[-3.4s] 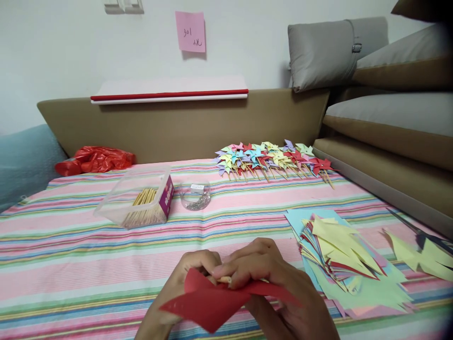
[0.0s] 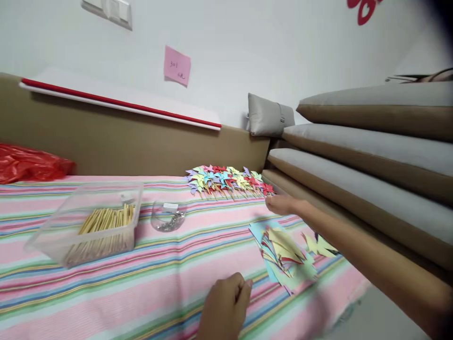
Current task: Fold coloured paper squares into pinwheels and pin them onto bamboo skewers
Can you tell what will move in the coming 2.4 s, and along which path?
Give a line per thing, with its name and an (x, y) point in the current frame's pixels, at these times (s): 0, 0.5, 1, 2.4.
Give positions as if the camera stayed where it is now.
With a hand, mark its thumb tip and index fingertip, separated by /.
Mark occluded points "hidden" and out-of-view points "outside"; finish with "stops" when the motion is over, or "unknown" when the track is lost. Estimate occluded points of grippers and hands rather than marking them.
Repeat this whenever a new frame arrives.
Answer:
yellow paper square with slits: (285, 244) (282, 242) (306, 222) (230, 264)
left hand: (250, 282)/(242, 305) (251, 299)/(244, 320) (254, 296)/(241, 315) (240, 266)/(234, 270)
right hand: (265, 204)/(266, 201) (285, 246)/(284, 243) (320, 228)/(311, 233) (246, 249)/(234, 243)

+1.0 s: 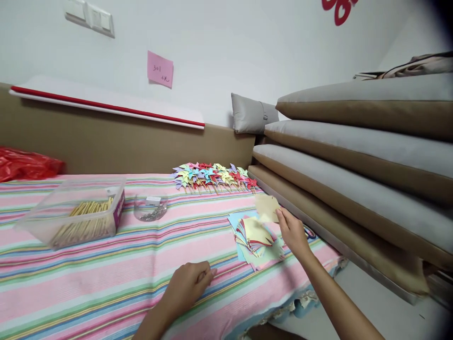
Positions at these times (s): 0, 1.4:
yellow paper square with slits: (267, 208) (197, 246)
left hand: (215, 271)/(202, 287) (203, 246)/(200, 252)
right hand: (275, 212)/(272, 217) (213, 233)/(205, 231)

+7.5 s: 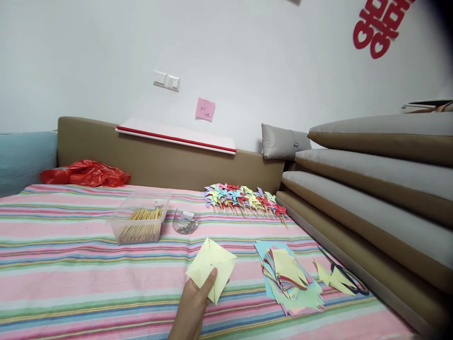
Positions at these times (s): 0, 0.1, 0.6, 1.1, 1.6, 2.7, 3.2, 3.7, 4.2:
yellow paper square with slits: (211, 266) (210, 265) (208, 251) (215, 240) (224, 242) (227, 246) (232, 251) (235, 243) (231, 241)
left hand: (218, 266)/(217, 260) (217, 264)/(217, 256) (212, 250)/(211, 240) (220, 248)/(222, 246) (232, 248)/(233, 248) (231, 253)/(231, 258) (233, 258)/(229, 255) (234, 255)/(230, 249) (227, 253)/(226, 249)

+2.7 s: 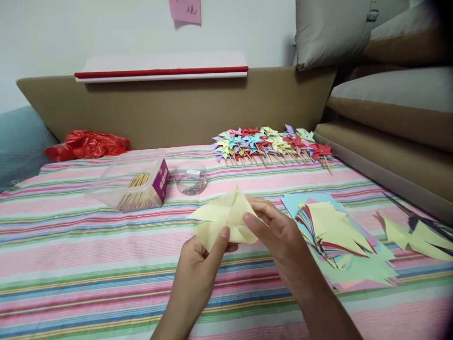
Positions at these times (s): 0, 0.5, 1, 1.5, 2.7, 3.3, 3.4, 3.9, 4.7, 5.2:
yellow paper square with slits: (225, 218) (234, 225) (238, 213) (231, 210) (232, 211) (228, 212) (226, 215) (203, 212) (210, 214) (217, 215)
left hand: (231, 229)/(236, 231) (234, 235)/(232, 226) (236, 232)/(232, 219) (225, 228)/(226, 220) (233, 228)/(232, 217) (226, 224)/(220, 209) (224, 223)/(217, 208) (202, 213)/(203, 209) (210, 218)/(212, 218) (217, 220)/(216, 233)
right hand: (243, 215)/(241, 206) (239, 230)/(233, 232) (239, 217)/(234, 213) (238, 213)/(230, 208) (236, 216)/(227, 215) (230, 219)/(224, 217) (227, 221)/(222, 213) (235, 226)/(238, 214) (229, 226)/(225, 230) (228, 227)/(227, 237)

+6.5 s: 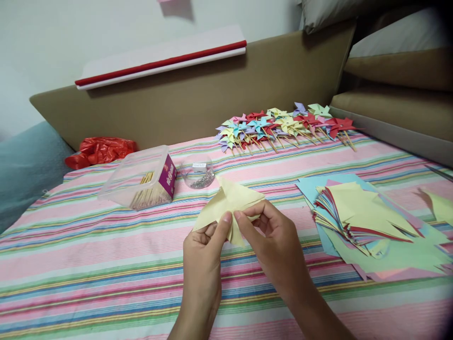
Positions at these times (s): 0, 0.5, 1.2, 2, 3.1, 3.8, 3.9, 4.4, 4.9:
yellow paper square with slits: (230, 208) (229, 208) (220, 205) (239, 205) (245, 219) (243, 209) (241, 211) (215, 206) (214, 205)
left hand: (233, 215)/(232, 224) (233, 216)/(231, 230) (224, 211)/(223, 224) (234, 216)/(233, 217) (239, 222)/(241, 222) (240, 215)/(238, 211) (236, 214)/(235, 219) (210, 206)/(210, 202) (210, 206)/(210, 204)
right hand: (237, 213)/(244, 221) (236, 214)/(243, 222) (233, 215)/(246, 211) (240, 213)/(238, 208) (240, 218)/(236, 218) (244, 206)/(236, 203) (240, 209)/(234, 206) (244, 214)/(250, 196) (232, 224)/(225, 224)

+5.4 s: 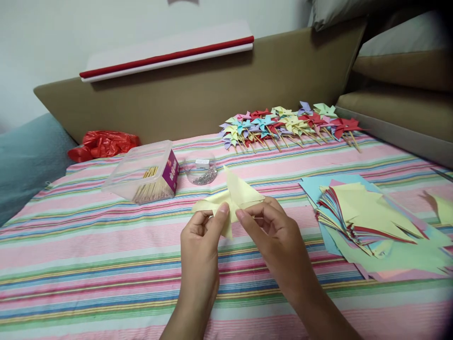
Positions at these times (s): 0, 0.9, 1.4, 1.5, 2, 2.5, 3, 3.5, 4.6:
yellow paper square with slits: (230, 200) (238, 201) (228, 197) (229, 197) (236, 203) (248, 215) (255, 200) (252, 207) (248, 205)
left hand: (228, 206)/(225, 212) (234, 210)/(233, 214) (225, 204)/(227, 198) (226, 203)/(227, 196) (230, 207)/(232, 214) (242, 215)/(244, 221) (252, 216)/(242, 196) (233, 213)/(235, 198) (251, 212)/(245, 201)
right hand: (238, 212)/(239, 222) (240, 212)/(246, 222) (236, 218)/(237, 218) (237, 219)/(238, 219) (247, 208)/(261, 191) (247, 218)/(241, 220) (258, 199)/(250, 197) (250, 208)/(244, 203) (250, 204)/(244, 201)

